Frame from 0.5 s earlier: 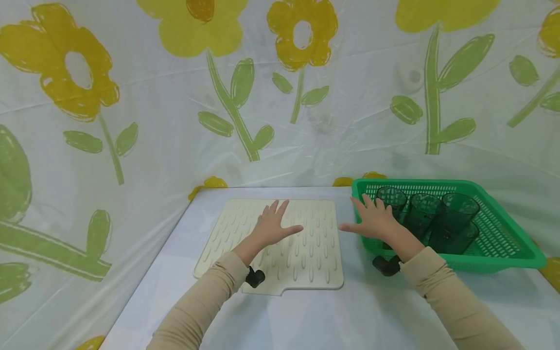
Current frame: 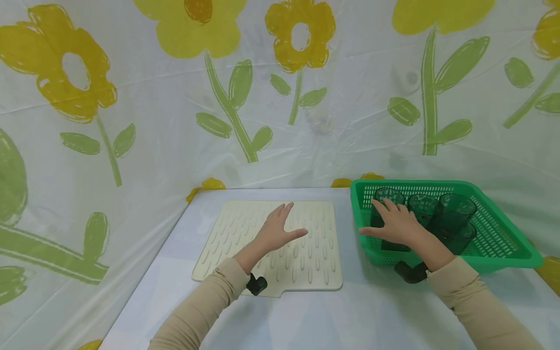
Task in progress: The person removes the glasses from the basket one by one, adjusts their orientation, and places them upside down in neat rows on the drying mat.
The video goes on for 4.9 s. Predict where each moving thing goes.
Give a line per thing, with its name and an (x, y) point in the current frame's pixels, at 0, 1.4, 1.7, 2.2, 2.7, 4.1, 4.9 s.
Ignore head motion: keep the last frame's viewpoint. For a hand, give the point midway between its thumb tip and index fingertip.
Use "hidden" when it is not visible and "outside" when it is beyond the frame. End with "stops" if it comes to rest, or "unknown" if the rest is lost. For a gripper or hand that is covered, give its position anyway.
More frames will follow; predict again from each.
blue-gray translucent glass: (394, 240) (394, 240) (394, 240) (393, 231) (393, 226) (382, 199) (351, 204)
right hand: (366, 217) (389, 222) (390, 224) (392, 225) (394, 217) (391, 182) (366, 188)

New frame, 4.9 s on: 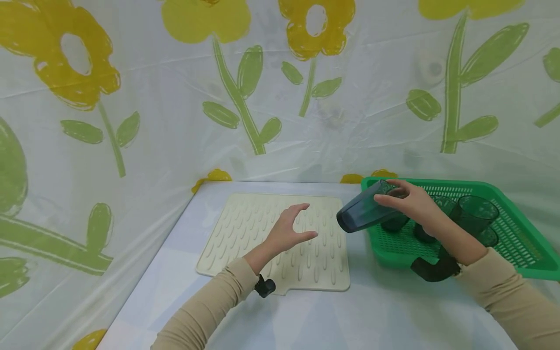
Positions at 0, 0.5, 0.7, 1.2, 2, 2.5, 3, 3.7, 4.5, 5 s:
blue-gray translucent glass: (367, 207) (355, 215) (351, 217) (344, 220) (338, 219) (334, 217) (332, 216) (326, 216) (326, 214) (323, 210)
left hand: (312, 219) (311, 220) (312, 222) (316, 226) (318, 227) (316, 222) (313, 221) (308, 219) (305, 205) (305, 196)
right hand: (382, 188) (371, 197) (368, 200) (361, 204) (359, 202) (356, 202) (353, 205) (350, 212) (349, 217) (343, 221)

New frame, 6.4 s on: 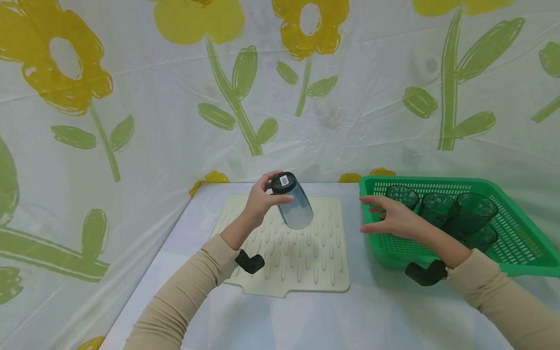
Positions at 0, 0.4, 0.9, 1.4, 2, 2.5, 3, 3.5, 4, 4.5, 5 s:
blue-gray translucent glass: (291, 201) (281, 200) (270, 198) (261, 198) (251, 200) (244, 203) (240, 204) stops
blue-gray translucent glass: (477, 240) (477, 240) (477, 240) (477, 240) (477, 240) (477, 240) (477, 240) (477, 240) (477, 240) (477, 240) (465, 241)
left hand: (285, 186) (276, 184) (265, 183) (255, 184) (246, 187) (238, 190) (236, 190) (232, 192) stops
right hand: (360, 214) (375, 214) (397, 216) (417, 221) (434, 223) (446, 225) (454, 228) (461, 228) (470, 227) (478, 228) (476, 229)

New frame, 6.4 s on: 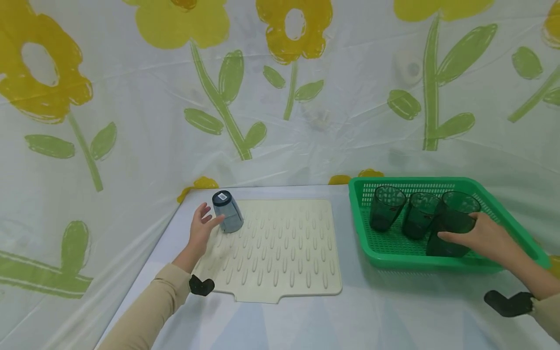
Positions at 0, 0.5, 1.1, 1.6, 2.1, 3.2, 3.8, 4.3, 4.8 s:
blue-gray translucent glass: (452, 238) (453, 231) (450, 217) (434, 205) (424, 204) (393, 201) (368, 206) (355, 209) (344, 214)
left hand: (211, 209) (209, 212) (218, 213) (228, 215) (242, 216) (268, 215) (285, 213) (297, 215) (304, 218)
right hand: (460, 225) (464, 214) (461, 198) (447, 186) (436, 184) (410, 185) (389, 191) (376, 195) (364, 200)

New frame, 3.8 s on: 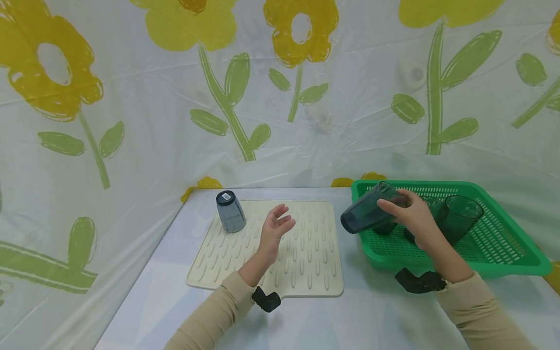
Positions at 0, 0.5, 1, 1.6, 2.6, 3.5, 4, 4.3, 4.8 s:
blue-gray translucent glass: (370, 208) (358, 211) (347, 216) (338, 218) (331, 217) (320, 220) (321, 226) (320, 224) (316, 220)
left hand: (288, 214) (300, 215) (306, 219) (313, 225) (314, 227) (297, 221) (299, 214) (299, 209) (299, 204)
right hand: (391, 194) (378, 197) (367, 202) (357, 205) (351, 205) (342, 213) (338, 232) (334, 236) (327, 233)

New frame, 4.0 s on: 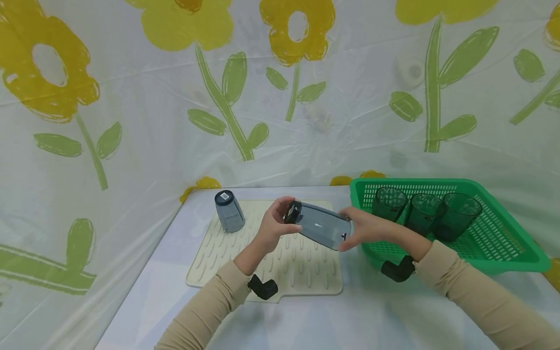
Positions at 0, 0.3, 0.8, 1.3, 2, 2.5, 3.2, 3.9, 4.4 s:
blue-gray translucent glass: (319, 225) (318, 223) (315, 219) (310, 209) (296, 203) (289, 203) (281, 202) (273, 204) (269, 205)
left hand: (297, 213) (297, 208) (297, 203) (294, 193) (288, 188) (283, 188) (279, 189) (270, 191) (265, 192)
right hand: (337, 231) (332, 235) (326, 232) (328, 223) (350, 214) (369, 210) (398, 205) (425, 202) (440, 204)

